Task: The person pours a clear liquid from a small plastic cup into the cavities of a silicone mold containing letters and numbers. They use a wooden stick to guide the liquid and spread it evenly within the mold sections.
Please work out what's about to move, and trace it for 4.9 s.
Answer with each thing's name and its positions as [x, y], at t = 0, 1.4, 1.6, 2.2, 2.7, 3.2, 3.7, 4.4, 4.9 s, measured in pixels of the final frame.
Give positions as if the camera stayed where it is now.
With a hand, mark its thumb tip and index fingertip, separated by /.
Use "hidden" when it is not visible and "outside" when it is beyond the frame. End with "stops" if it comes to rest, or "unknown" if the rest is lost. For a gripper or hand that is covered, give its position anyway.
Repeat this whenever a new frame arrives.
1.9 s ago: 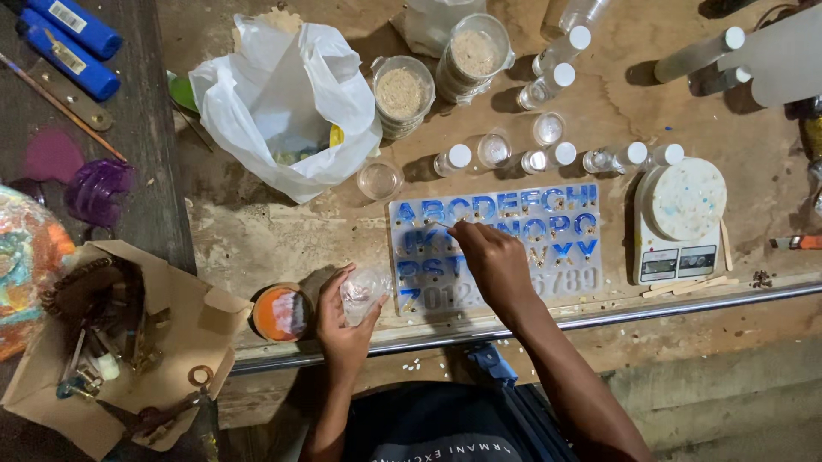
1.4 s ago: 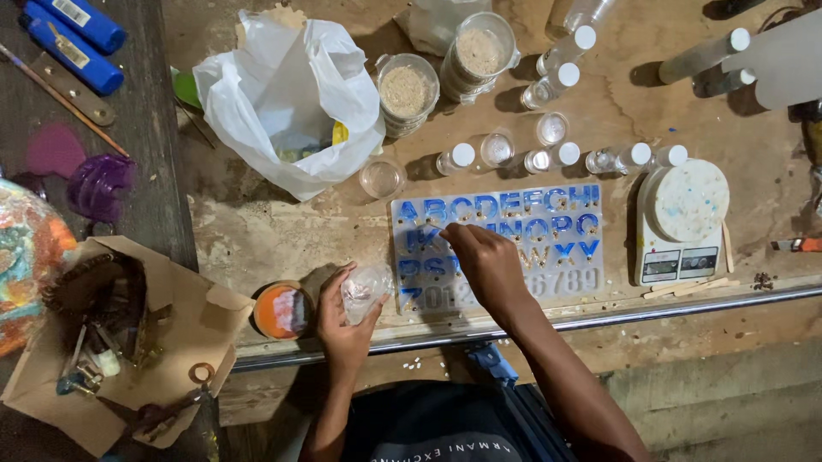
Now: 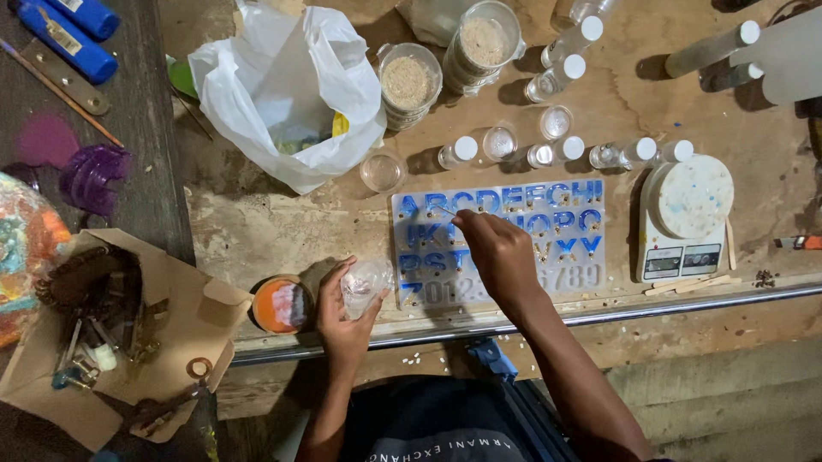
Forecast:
pointed wooden stick: [448, 214] [455, 218] [453, 219] [450, 221] [448, 219] [453, 220] [453, 219] [457, 221] [479, 230]
right hand: [456, 220]/[454, 218] [463, 224]/[464, 224] [462, 225]/[462, 225] [460, 230]/[459, 228] [458, 230]/[457, 229] [463, 225]/[461, 224] [463, 226]/[460, 227] [466, 226]/[465, 227] [513, 233]/[492, 235]

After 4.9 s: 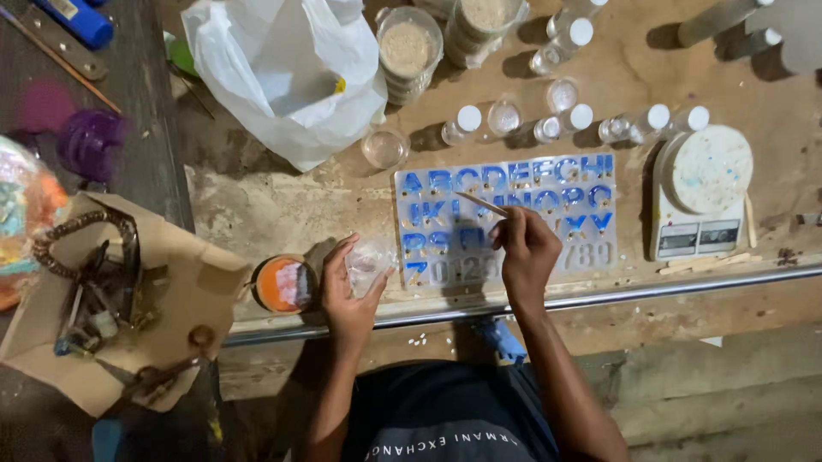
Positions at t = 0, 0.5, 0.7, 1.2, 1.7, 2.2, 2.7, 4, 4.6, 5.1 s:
small clear plastic cup: [367, 264] [369, 266] [373, 264] [427, 218] [438, 210] [426, 203] [387, 267] [376, 269] [376, 268] [425, 230]
pointed wooden stick: [484, 204] [496, 243] [488, 240] [493, 239] [501, 236] [507, 221] [494, 183] [475, 192] [485, 198] [493, 195]
left hand: [393, 272]/[350, 245] [391, 268]/[353, 241] [395, 265]/[367, 242] [439, 227]/[429, 200] [442, 219]/[444, 191] [438, 209]/[429, 178] [411, 271]/[382, 241] [400, 271]/[368, 250] [399, 271]/[367, 249] [431, 237]/[423, 205]
right hand: [519, 206]/[497, 210] [531, 252]/[512, 249] [524, 252]/[507, 251] [523, 252]/[508, 247] [534, 249]/[517, 244] [538, 231]/[522, 228] [510, 190]/[506, 187] [489, 202]/[487, 201] [498, 203]/[496, 203] [509, 206]/[509, 204]

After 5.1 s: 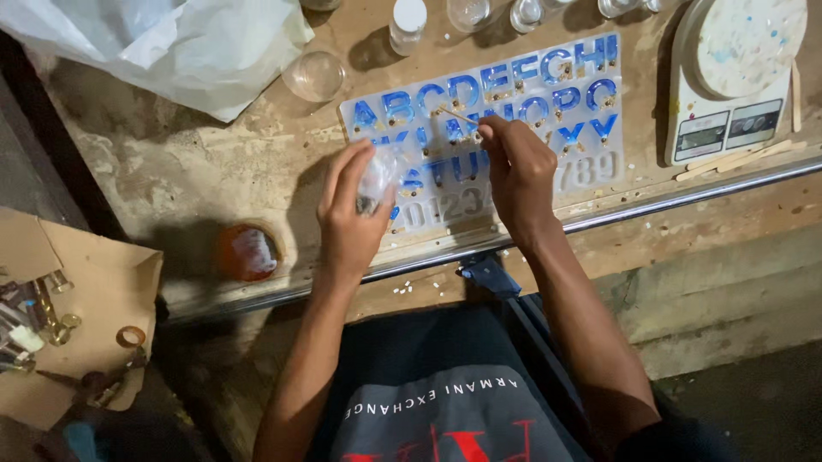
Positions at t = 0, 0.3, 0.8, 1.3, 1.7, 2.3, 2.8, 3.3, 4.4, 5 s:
small clear plastic cup: [381, 175] [399, 140] [410, 130] [415, 127] [417, 127] [418, 125] [418, 124] [422, 123] [397, 117] [407, 109]
pointed wooden stick: [460, 117] [459, 120] [467, 115] [474, 112] [476, 111] [479, 113] stops
left hand: [392, 181]/[372, 145] [403, 153]/[390, 118] [402, 145]/[406, 101] [409, 144]/[410, 103] [410, 144]/[411, 104] [411, 138]/[412, 101] [410, 144]/[415, 105] [414, 142]/[417, 102] [390, 136]/[391, 96] [398, 126]/[401, 87]
right hand: [481, 128]/[480, 126] [480, 133]/[477, 131] [489, 127]/[485, 123] [496, 126]/[492, 121] [497, 126]/[494, 120] [500, 125]/[497, 121] [506, 122]/[498, 119] [512, 122]/[502, 119] [509, 126]/[499, 123] [511, 129]/[501, 125]

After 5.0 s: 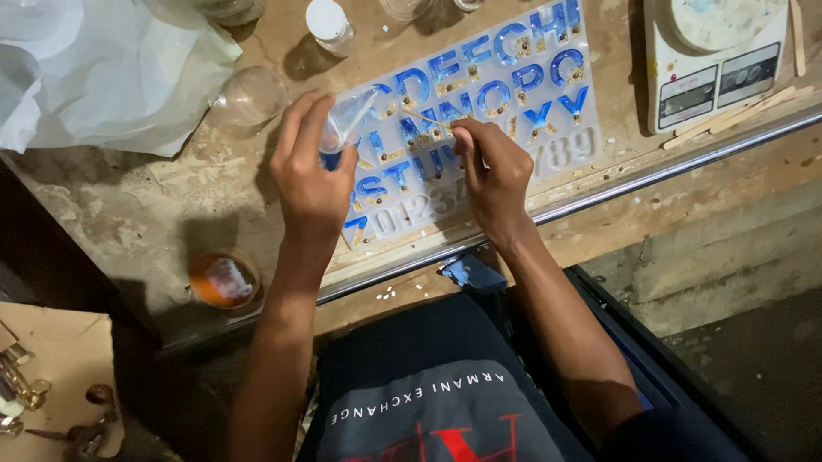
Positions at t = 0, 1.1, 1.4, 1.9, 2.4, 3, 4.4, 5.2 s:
small clear plastic cup: [347, 121] [355, 121] [351, 126] [328, 158] [320, 203] [312, 226] [306, 269] [317, 273]
pointed wooden stick: [429, 119] [404, 115] [405, 105] [388, 165] [386, 197] [367, 213] [366, 202] [374, 214]
left hand: [343, 138]/[332, 101] [357, 133]/[340, 103] [361, 140]/[338, 105] [354, 161]/[317, 129] [355, 200]/[310, 172] [349, 219]/[297, 193] [343, 279]/[286, 234] [351, 277]/[275, 247]
right hand: [461, 127]/[451, 124] [426, 123]/[416, 116] [445, 115]/[427, 103] [419, 175]/[401, 169] [420, 215]/[398, 218] [419, 214]/[399, 203] [412, 198]/[397, 182] [420, 224]/[408, 209]

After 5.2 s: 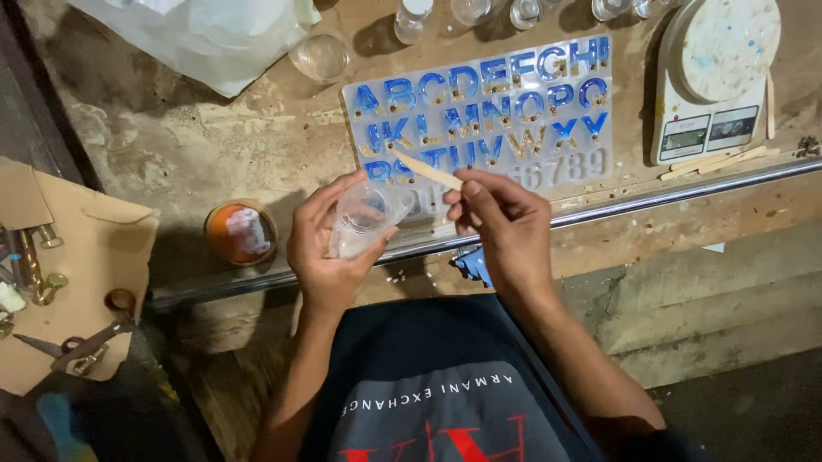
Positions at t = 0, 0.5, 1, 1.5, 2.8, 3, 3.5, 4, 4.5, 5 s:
small clear plastic cup: [369, 216] [360, 212] [375, 223] [389, 230] [398, 229] [387, 227] [323, 216] [343, 219] [355, 220] [356, 225]
pointed wooden stick: [429, 172] [419, 192] [453, 165] [430, 205] [470, 172] [500, 134] [468, 137] [461, 81] [471, 93] [460, 87]
left hand: [396, 228]/[338, 181] [390, 213]/[332, 189] [404, 239]/[356, 184] [420, 250]/[356, 180] [422, 253]/[372, 185] [407, 245]/[372, 198] [351, 210]/[305, 205] [365, 217]/[323, 212] [383, 227]/[337, 213] [381, 226]/[337, 213]
right hand: [470, 186]/[460, 173] [458, 219]/[448, 201] [516, 162]/[497, 160] [476, 187]/[463, 186] [520, 159]/[507, 157] [544, 144]/[532, 133] [493, 128]/[486, 121] [491, 95]/[477, 79] [497, 99]/[484, 94] [484, 94]/[471, 85]

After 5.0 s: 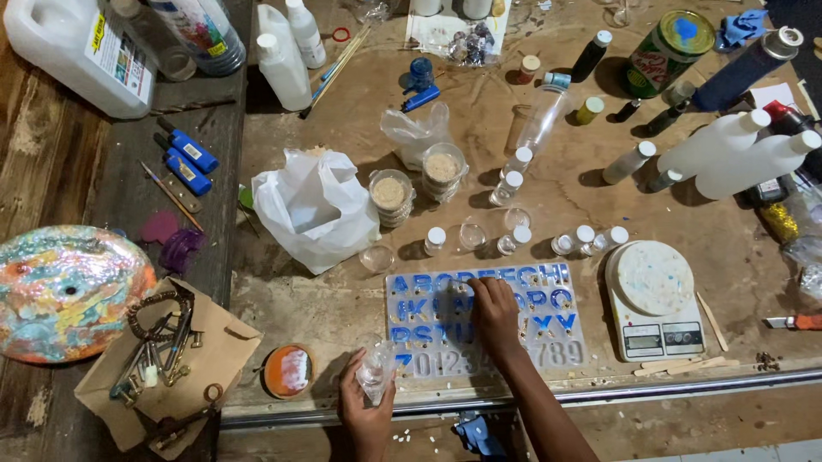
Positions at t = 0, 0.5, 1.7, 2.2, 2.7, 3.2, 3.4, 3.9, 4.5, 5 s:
pointed wooden stick: [462, 282] [461, 280] [463, 283] [458, 294] [463, 291] [465, 290] [461, 292] [450, 285] [462, 280] [506, 305]
right hand: [479, 288]/[469, 281] [481, 285]/[469, 279] [482, 290]/[474, 286] [473, 296]/[465, 293] [481, 292]/[474, 290] [482, 292]/[475, 290] [481, 294]/[472, 294] [468, 290]/[460, 286] [479, 290]/[471, 283] [518, 315]/[516, 307]

